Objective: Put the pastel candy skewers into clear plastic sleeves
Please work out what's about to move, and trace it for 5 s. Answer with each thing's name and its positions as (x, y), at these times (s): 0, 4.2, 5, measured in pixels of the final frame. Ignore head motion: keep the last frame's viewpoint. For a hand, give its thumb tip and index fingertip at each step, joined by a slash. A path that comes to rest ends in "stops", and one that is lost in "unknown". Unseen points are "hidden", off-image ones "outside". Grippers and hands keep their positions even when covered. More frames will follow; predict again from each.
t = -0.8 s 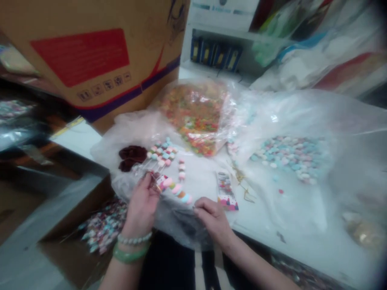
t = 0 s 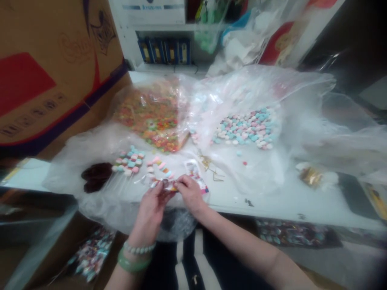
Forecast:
clear plastic sleeve with colorful printed edge: (164, 185) (129, 154) (151, 180)
pastel candy skewer: (166, 171) (176, 173) (169, 187)
left hand: (163, 181)/(165, 181) (139, 146)/(138, 148) (161, 175)/(162, 176)
right hand: (176, 184)/(177, 188) (190, 183)/(190, 187) (184, 198)/(181, 201)

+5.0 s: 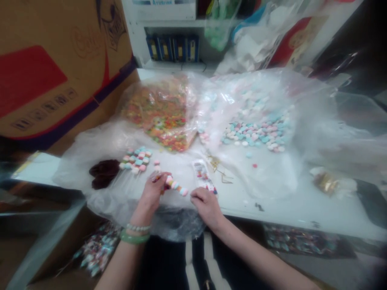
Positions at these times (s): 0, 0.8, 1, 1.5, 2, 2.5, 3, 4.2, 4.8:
clear plastic sleeve with colorful printed edge: (160, 179) (167, 187) (169, 189) (163, 189) (169, 189) (171, 192) (158, 185) (153, 186) (153, 185)
pastel candy skewer: (177, 187) (178, 192) (177, 191) (183, 178) (181, 168) (181, 168) (182, 178) (175, 193) (179, 189)
right hand: (193, 199)/(190, 201) (188, 201)/(185, 201) (186, 199)/(182, 200) (188, 195)/(189, 195) (180, 194)/(185, 189) (180, 188)/(180, 184) (194, 191)/(188, 190) (195, 200)/(186, 202) (199, 202)/(187, 196)

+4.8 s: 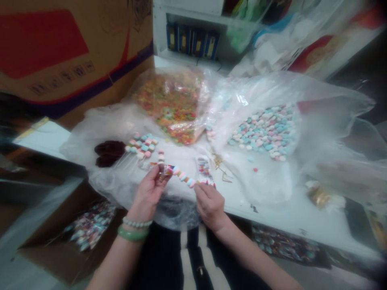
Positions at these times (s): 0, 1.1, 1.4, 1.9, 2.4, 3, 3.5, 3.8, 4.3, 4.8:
clear plastic sleeve with colorful printed edge: (158, 170) (169, 169) (167, 172) (170, 172) (166, 172) (170, 174) (164, 171) (162, 177) (166, 172) (156, 170)
pastel candy skewer: (184, 177) (180, 179) (180, 181) (181, 182) (179, 182) (181, 181) (179, 180) (178, 184) (182, 179) (180, 177)
left hand: (158, 167)/(159, 166) (174, 171)/(174, 172) (173, 172)/(174, 174) (176, 174)/(175, 177) (172, 175)/(173, 170) (175, 171)/(178, 172) (168, 169)/(170, 170) (164, 172)/(166, 175) (171, 169)/(171, 174) (158, 166)/(163, 168)
right hand: (202, 192)/(191, 185) (194, 192)/(187, 192) (189, 197)/(189, 194) (192, 193)/(185, 192) (186, 194)/(184, 193) (187, 194)/(184, 193) (191, 190)/(184, 191) (190, 192)/(184, 193) (192, 189)/(186, 188) (195, 188)/(188, 188)

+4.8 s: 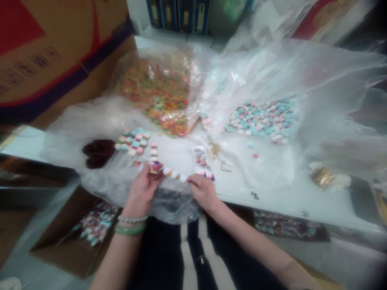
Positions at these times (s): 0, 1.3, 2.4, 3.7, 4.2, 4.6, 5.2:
clear plastic sleeve with colorful printed edge: (149, 168) (168, 170) (174, 173) (167, 175) (167, 174) (151, 172) (146, 168)
pastel candy skewer: (173, 174) (178, 166) (178, 166) (178, 166) (178, 166) (183, 166) (180, 160)
left hand: (151, 163)/(156, 165) (167, 163)/(173, 166) (184, 175)/(186, 181) (167, 168)/(167, 171) (169, 171)/(170, 171) (152, 170)/(154, 169) (149, 168)/(152, 168)
right hand: (191, 182)/(184, 182) (176, 172)/(175, 170) (183, 172)/(180, 169) (186, 175)/(176, 172) (180, 173)/(176, 176) (198, 167)/(196, 166) (197, 171)/(196, 174)

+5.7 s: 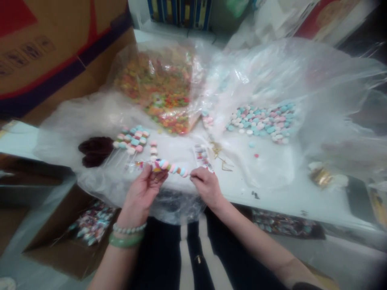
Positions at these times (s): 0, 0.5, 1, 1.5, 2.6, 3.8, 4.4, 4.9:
clear plastic sleeve with colorful printed edge: (149, 166) (149, 167) (153, 166) (157, 166) (153, 169) (155, 168) (155, 161) (163, 162)
pastel candy skewer: (174, 168) (170, 174) (168, 178) (167, 175) (165, 177) (168, 177) (168, 170) (177, 175)
left hand: (150, 166)/(153, 164) (152, 163)/(150, 166) (159, 166)/(159, 172) (165, 168)/(165, 171) (152, 162)/(160, 166) (159, 163)/(167, 168) (161, 159)/(162, 160) (168, 157)/(171, 163)
right hand: (193, 177)/(190, 181) (191, 181)/(188, 185) (184, 189)/(180, 191) (177, 190)/(176, 190) (178, 189)/(174, 191) (179, 189)/(176, 191) (189, 184)/(179, 183) (188, 189)/(186, 188)

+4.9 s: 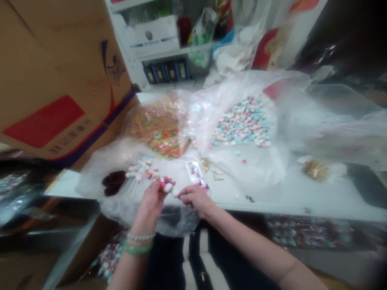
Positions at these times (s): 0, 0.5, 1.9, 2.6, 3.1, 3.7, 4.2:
pastel candy skewer: (167, 187) (169, 187) (165, 190) (168, 188) (170, 188) (169, 188) (173, 193)
left hand: (162, 176)/(164, 180) (165, 179)/(168, 182) (156, 178)/(163, 179) (161, 180)/(165, 180) (166, 179)/(170, 183) (162, 180)/(166, 181) (166, 182)/(170, 183)
right hand: (180, 199)/(178, 198) (177, 200)/(178, 198) (174, 203)/(173, 202) (180, 201)/(177, 204) (178, 199)/(174, 198) (178, 200)/(177, 201) (176, 192)/(178, 196)

